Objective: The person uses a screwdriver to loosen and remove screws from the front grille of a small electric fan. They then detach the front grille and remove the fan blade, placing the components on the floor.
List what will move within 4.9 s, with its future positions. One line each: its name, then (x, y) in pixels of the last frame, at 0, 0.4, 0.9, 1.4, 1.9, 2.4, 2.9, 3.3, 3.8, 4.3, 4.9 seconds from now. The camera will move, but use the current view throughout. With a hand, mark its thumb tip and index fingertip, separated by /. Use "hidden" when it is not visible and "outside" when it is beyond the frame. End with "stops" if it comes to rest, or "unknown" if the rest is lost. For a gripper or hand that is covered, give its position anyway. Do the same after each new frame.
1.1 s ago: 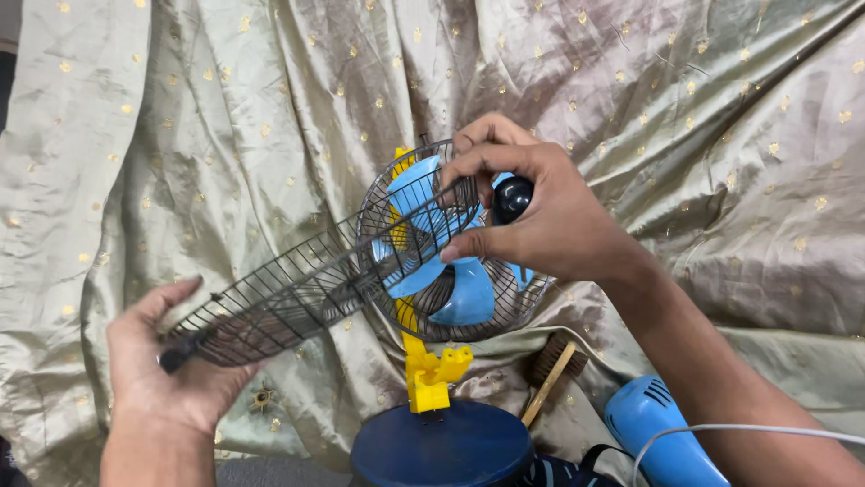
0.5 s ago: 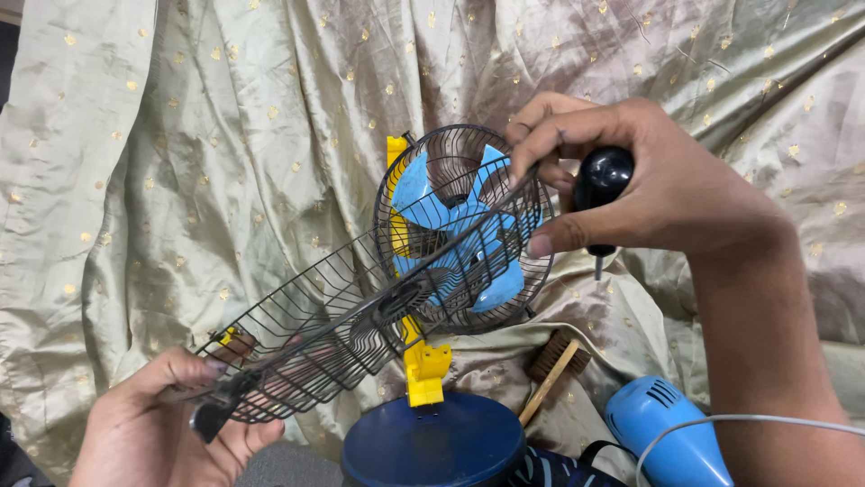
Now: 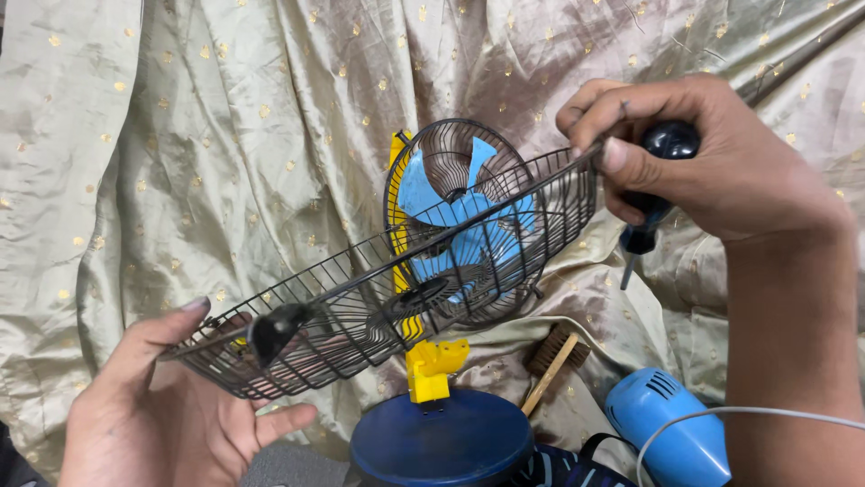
large black wire front grille: (395, 281) (452, 229) (227, 202) (233, 241) stops
light blue fan blade: (468, 219) (468, 219) (468, 219) (456, 215) (486, 201) (478, 220) (521, 189) (394, 175) (232, 245) (247, 251) (278, 216)
black rear grille with motor: (466, 223) (466, 223) (466, 223) (466, 223) (466, 223) (466, 223) (466, 223) (466, 223) (416, 232) (428, 248) (461, 253)
black-handled screwdriver: (654, 193) (736, 168) (468, 266) (551, 267) (556, 268) (561, 270) (567, 272) (555, 267) (517, 316) (491, 314) (553, 325)
left hand: (187, 313)/(280, 313) (243, 255)/(352, 250) (236, 275)/(177, 261) (318, 267)/(255, 237) (466, 234)/(462, 160) (448, 257)/(457, 229) (472, 226)/(464, 207) (345, 231)/(328, 222) (213, 300)/(188, 306) (223, 302)/(151, 275) (432, 306)/(393, 279)
right hand: (597, 159)/(584, 168) (673, 96)/(646, 104) (370, 225)/(365, 164) (470, 224)/(484, 177) (463, 233)/(498, 189) (453, 244)/(491, 206) (492, 204)/(527, 165) (497, 193)/(503, 175) (438, 267)/(437, 253) (440, 264)/(440, 244) (544, 255)/(540, 244)

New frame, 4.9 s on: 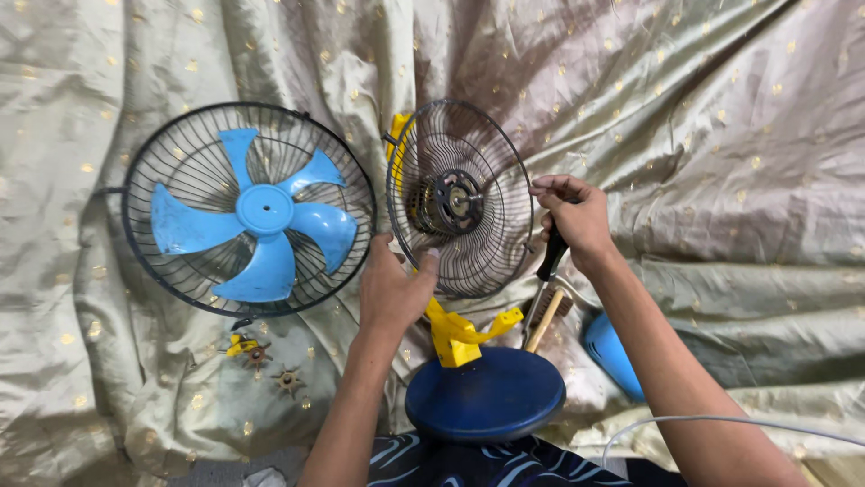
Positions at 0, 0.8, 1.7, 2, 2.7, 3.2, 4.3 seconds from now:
black rear grille with motor: (458, 200) (511, 194) (559, 179) (557, 180) (525, 181) stops
fan stand with blue base and yellow arm: (466, 360) (504, 330) (488, 295) (488, 295) (466, 284) (446, 242) (363, 156)
black-handled screwdriver: (549, 266) (572, 325) (602, 285) (610, 299) (570, 271) (562, 277) (532, 261)
left hand: (432, 256)/(390, 233) (525, 212)/(507, 209) (539, 194)/(530, 198) (514, 216)/(501, 208) (448, 254)/(429, 259) (417, 202)/(383, 185) (289, 135)/(299, 144)
right hand: (537, 198)/(534, 188) (559, 268)/(555, 274) (619, 231)/(624, 224) (607, 231)/(640, 228) (524, 249)/(519, 232) (528, 229)/(526, 211) (477, 211)/(466, 196)

